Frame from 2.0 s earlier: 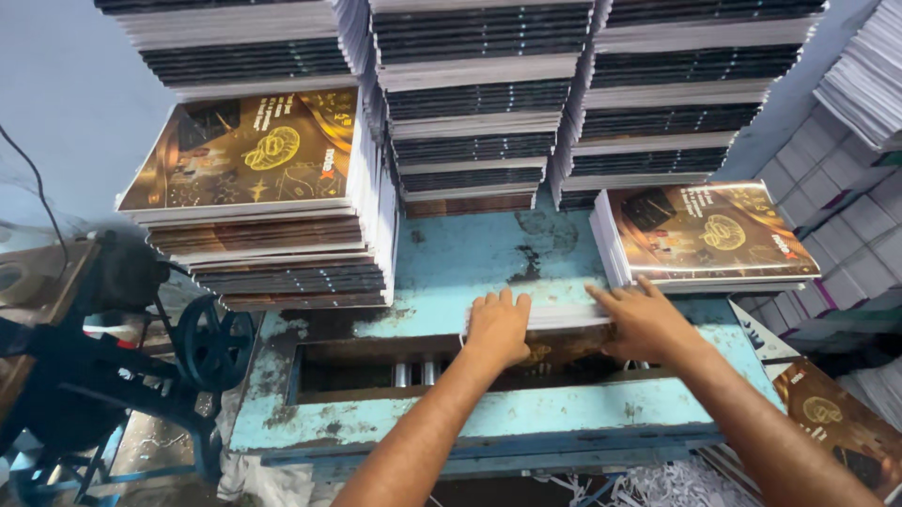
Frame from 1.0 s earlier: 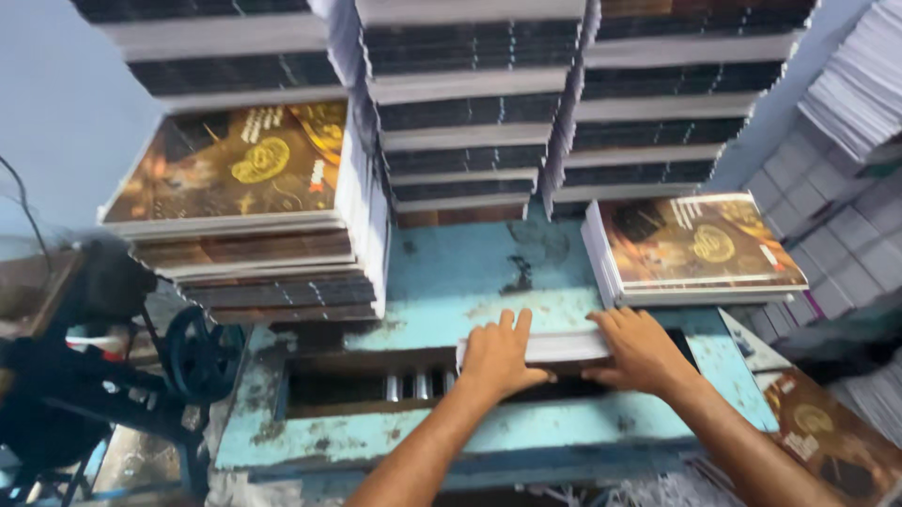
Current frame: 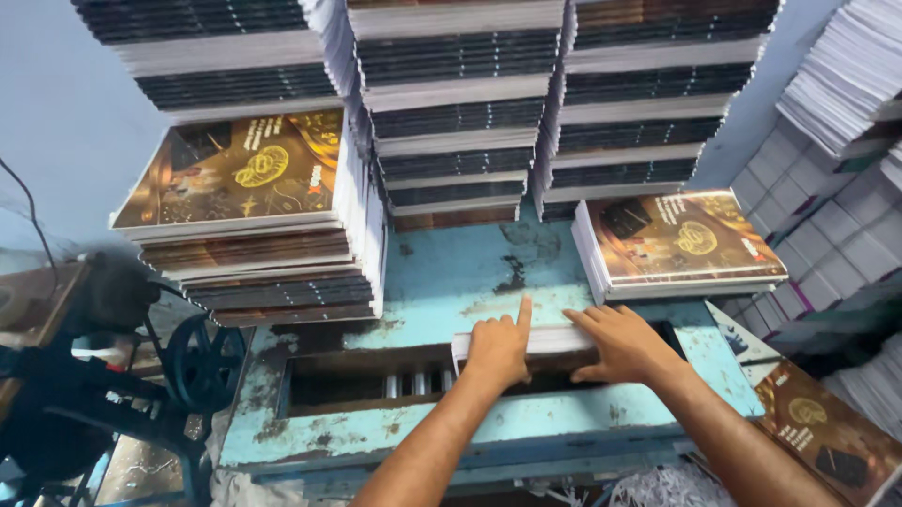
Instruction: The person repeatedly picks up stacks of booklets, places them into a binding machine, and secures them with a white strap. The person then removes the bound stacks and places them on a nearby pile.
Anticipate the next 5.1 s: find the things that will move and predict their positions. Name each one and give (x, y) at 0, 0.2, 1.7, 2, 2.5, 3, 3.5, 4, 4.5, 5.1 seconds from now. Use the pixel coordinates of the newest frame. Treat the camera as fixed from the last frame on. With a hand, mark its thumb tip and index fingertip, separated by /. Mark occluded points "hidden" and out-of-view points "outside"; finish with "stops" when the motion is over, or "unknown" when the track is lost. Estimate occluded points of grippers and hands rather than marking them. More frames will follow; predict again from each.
stack of brown booklets: (544, 349) (548, 352) (431, 364) (438, 363) (485, 357) (498, 350) stops
left hand: (523, 373)/(520, 311) (519, 362)/(520, 342) (417, 376)/(412, 351) (420, 368)/(417, 353) (460, 361)/(461, 350) (470, 359)/(471, 350) (467, 365)/(468, 356) stops
right hand: (577, 369)/(567, 311) (594, 370)/(586, 326) (481, 376)/(471, 340) (491, 371)/(485, 344) (538, 366)/(532, 335) (555, 355)/(564, 313) (618, 486)/(614, 494) (533, 482)/(530, 479) (534, 481)/(529, 475) (525, 482)/(521, 476)

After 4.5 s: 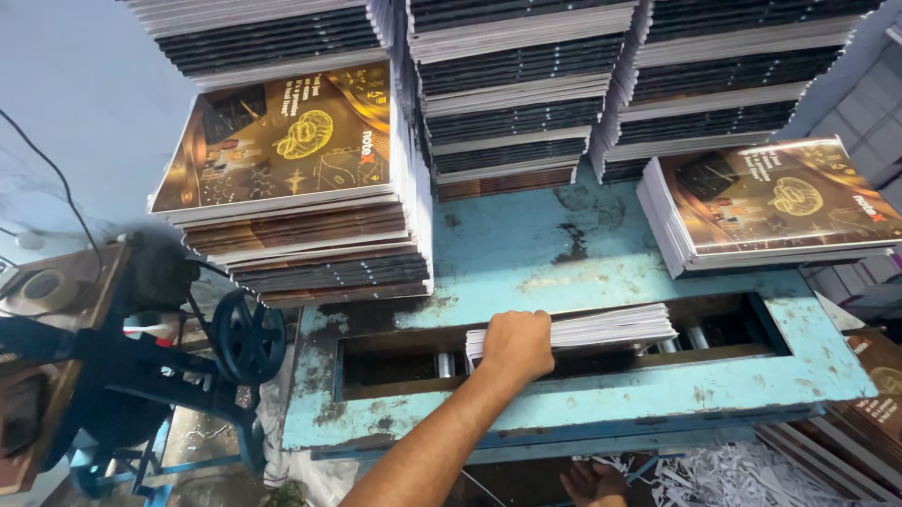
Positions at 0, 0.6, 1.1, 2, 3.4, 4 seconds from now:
right hand: (595, 457)/(588, 449) (585, 457)/(580, 450) (596, 447)/(585, 451) (567, 366)/(551, 289) (557, 362)/(571, 328) (558, 360)/(571, 328)

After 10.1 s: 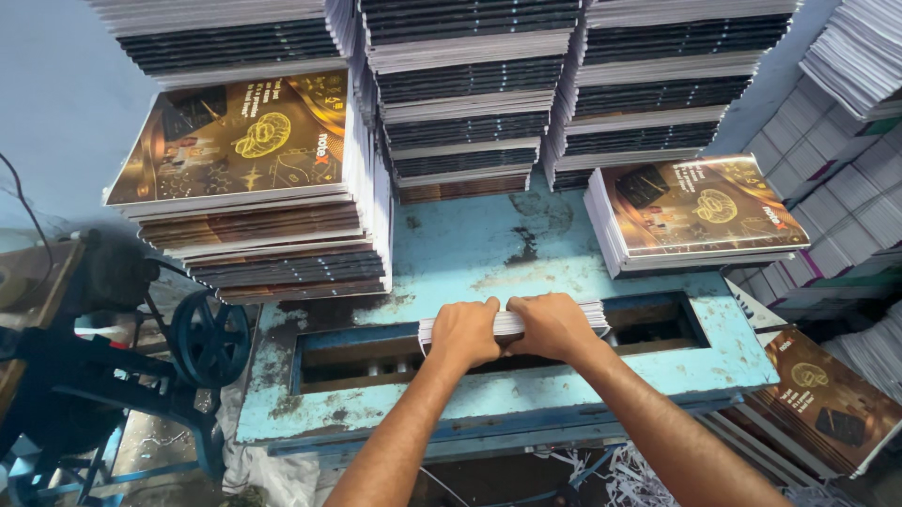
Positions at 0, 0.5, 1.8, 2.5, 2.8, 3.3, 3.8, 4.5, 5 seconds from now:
stack of brown booklets: (512, 327) (513, 327) (512, 328) (513, 299) (528, 270) (504, 309) (536, 288) (739, 169) (712, 197)
left hand: (506, 349)/(489, 316) (502, 355)/(504, 300) (507, 350)/(494, 322) (494, 320)/(469, 290) (482, 293)/(480, 267) (460, 318)/(483, 313) (488, 278)/(503, 281) (464, 269)/(474, 279) (476, 288)/(479, 294)
right hand: (508, 353)/(519, 318) (510, 351)/(512, 310) (510, 350)/(522, 318) (607, 317)/(654, 273) (572, 310)/(560, 285) (529, 323)/(534, 289) (582, 308)/(576, 279) (739, 196)/(736, 187) (708, 209)/(707, 209)

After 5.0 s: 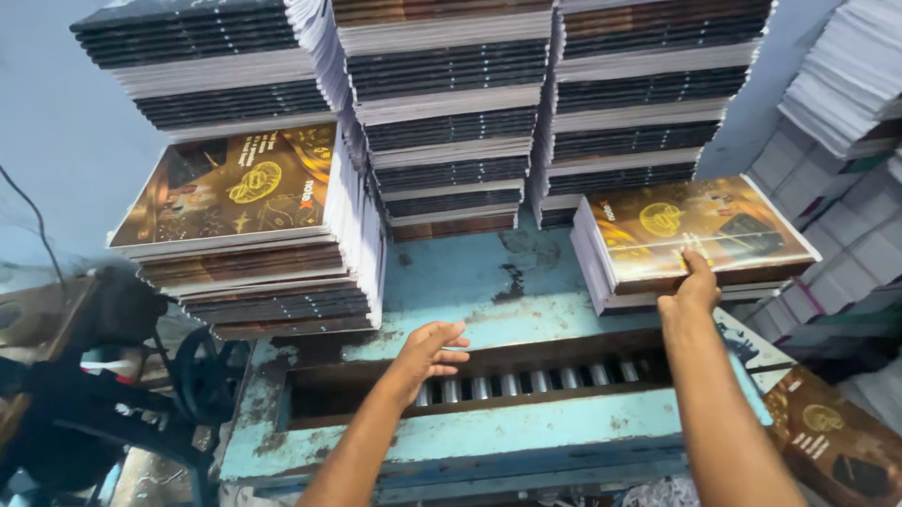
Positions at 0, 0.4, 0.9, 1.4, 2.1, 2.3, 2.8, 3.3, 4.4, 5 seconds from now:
stack of brown booklets: (234, 189) (234, 189) (234, 189) (234, 189) (234, 189) (234, 189) (235, 185) (255, 195) (394, 248) (465, 278)
left hand: (455, 322)/(461, 328) (472, 334)/(478, 340) (485, 350)/(486, 355) (402, 335)/(406, 332) (178, 303)/(146, 273) (164, 292)/(141, 246) (149, 291)/(148, 251) (179, 310)/(177, 269) (281, 308)/(331, 300) (441, 358)/(444, 328)
right hand: (686, 243)/(687, 244) (682, 239)/(677, 237) (695, 250)/(687, 300) (588, 240)/(603, 287) (370, 248)/(390, 259) (342, 234)/(366, 224) (327, 215)/(338, 220) (357, 198)/(363, 218) (437, 253)/(433, 248) (501, 312)/(500, 254)

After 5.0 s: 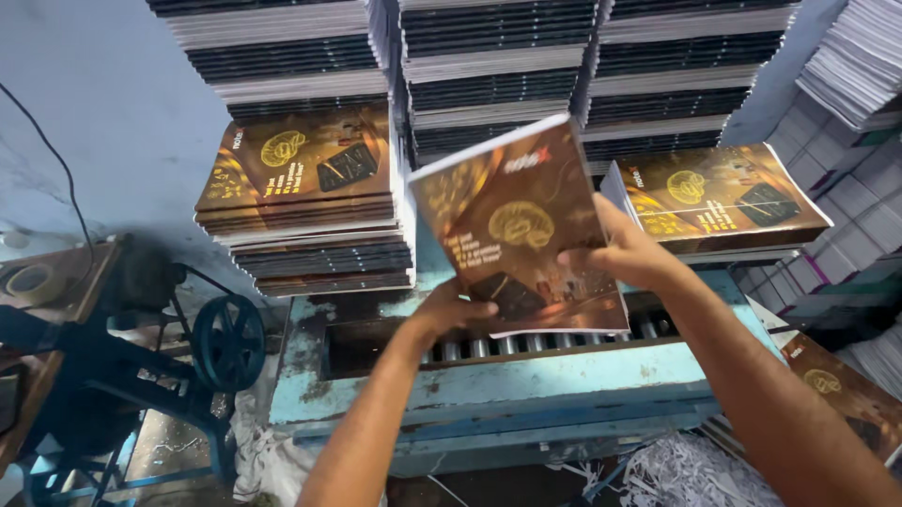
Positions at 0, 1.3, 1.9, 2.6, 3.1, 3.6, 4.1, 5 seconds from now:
stack of brown booklets: (521, 232) (498, 314) (524, 313) (537, 309) (543, 314) (544, 311) (539, 306) (539, 304)
left hand: (490, 312)/(489, 286) (488, 332)/(480, 303) (508, 325)/(501, 306) (530, 331)/(520, 295) (527, 328)/(518, 309) (526, 327)/(519, 308) (516, 316)/(516, 305) (515, 316)/(516, 308)
right hand: (564, 260)/(561, 207) (540, 335)/(528, 296) (563, 326)/(552, 295) (619, 291)/(599, 286) (619, 344)/(631, 345) (599, 440)/(599, 462) (555, 451)/(553, 452) (559, 444)/(555, 438)

